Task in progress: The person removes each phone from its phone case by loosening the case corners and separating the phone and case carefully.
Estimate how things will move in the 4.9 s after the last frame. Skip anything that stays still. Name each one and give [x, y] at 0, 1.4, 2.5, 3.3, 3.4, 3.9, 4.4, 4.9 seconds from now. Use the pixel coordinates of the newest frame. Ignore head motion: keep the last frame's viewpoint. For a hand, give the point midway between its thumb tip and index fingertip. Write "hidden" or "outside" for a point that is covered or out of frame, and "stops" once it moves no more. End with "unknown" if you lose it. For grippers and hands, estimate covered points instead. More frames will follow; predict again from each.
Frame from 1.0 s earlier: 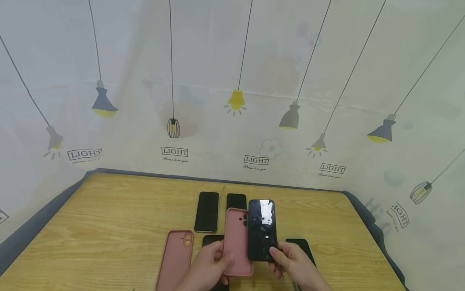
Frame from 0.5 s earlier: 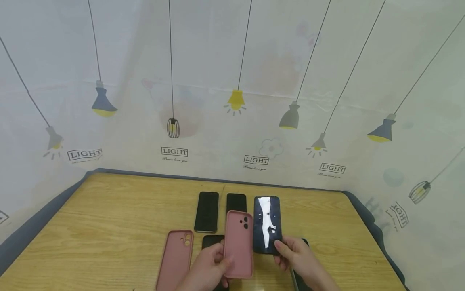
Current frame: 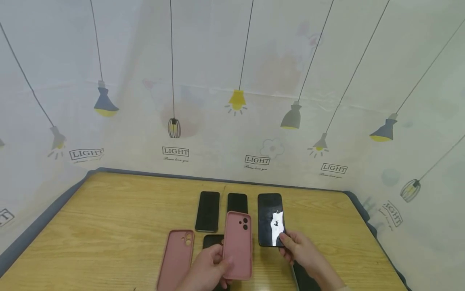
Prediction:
pink phone case: [238, 245] [240, 248] [241, 252] [247, 256] [248, 258] [253, 263] [253, 266] [254, 268]
left hand: [234, 255] [236, 254] [236, 260] [243, 266] [243, 267] [248, 270] [246, 273] [244, 274]
right hand: [277, 236] [275, 228] [273, 226] [285, 225] [286, 226] [290, 230] [293, 233] [297, 238]

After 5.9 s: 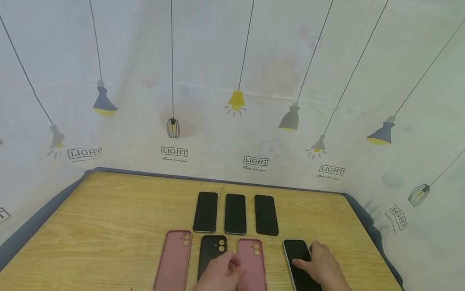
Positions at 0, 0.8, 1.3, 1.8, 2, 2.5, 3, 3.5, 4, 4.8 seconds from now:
black smartphone with silver edge: [302, 268] [300, 265] [297, 265] [284, 262] [278, 261] [265, 258] [258, 257] [256, 258] [258, 261] [257, 264]
light blue phone case: [301, 268] [300, 265] [297, 264] [284, 261] [278, 260] [265, 258] [258, 257] [256, 259] [259, 262] [259, 265]
left hand: [244, 260] [245, 260] [245, 260] [247, 261] [248, 261] [251, 265] [254, 264] [249, 267] [250, 272] [250, 276]
right hand: [298, 252] [300, 251] [302, 245] [288, 238] [283, 236] [273, 235] [267, 236] [266, 240] [268, 231] [267, 237]

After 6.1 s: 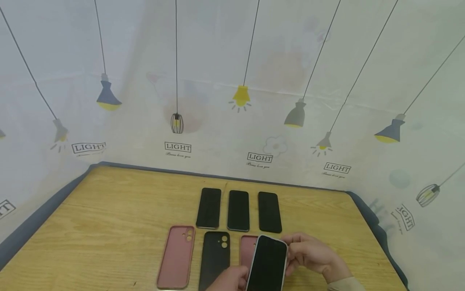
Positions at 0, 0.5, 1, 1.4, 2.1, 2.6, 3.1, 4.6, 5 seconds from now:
black smartphone with silver edge: [267, 266] [266, 265] [265, 264] [263, 263] [256, 258] [256, 258] [254, 255] [253, 251] [254, 251]
light blue phone case: [267, 266] [266, 265] [265, 264] [263, 263] [256, 258] [256, 258] [254, 255] [253, 251] [254, 251]
right hand: [280, 248] [277, 243] [277, 242] [275, 241] [271, 237] [266, 240] [263, 247] [253, 268] [254, 268]

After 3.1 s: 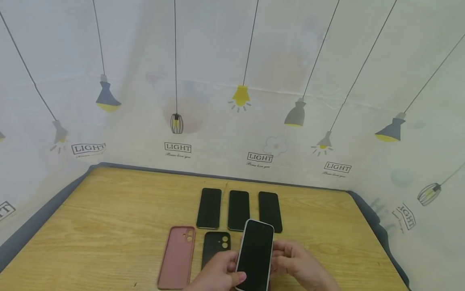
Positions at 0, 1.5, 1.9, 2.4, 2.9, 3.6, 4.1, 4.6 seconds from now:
black smartphone with silver edge: [255, 255] [254, 252] [255, 251] [253, 251] [252, 249] stops
light blue phone case: [255, 255] [254, 252] [255, 251] [253, 251] [252, 249] stops
left hand: [248, 266] [247, 261] [248, 258] [248, 257] [246, 255] stops
right hand: [263, 248] [253, 268] [254, 268] [255, 268] [254, 265] [259, 262] [255, 266] [249, 263]

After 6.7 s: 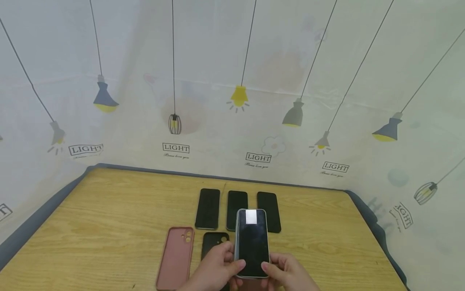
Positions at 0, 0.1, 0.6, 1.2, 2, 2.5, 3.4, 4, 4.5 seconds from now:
black smartphone with silver edge: [253, 243] [254, 244] [262, 241] [273, 237] [291, 230] [299, 228] [304, 223] [301, 220] [299, 216]
light blue phone case: [251, 244] [251, 244] [242, 242] [251, 246] [258, 252] [263, 257] [271, 261] stops
left hand: [246, 255] [245, 255] [244, 253] [247, 256] [250, 263] [253, 269] [259, 274] stops
right hand: [257, 258] [258, 258] [265, 257] [278, 255] [296, 247] [306, 244] [311, 236] [307, 230] [306, 228]

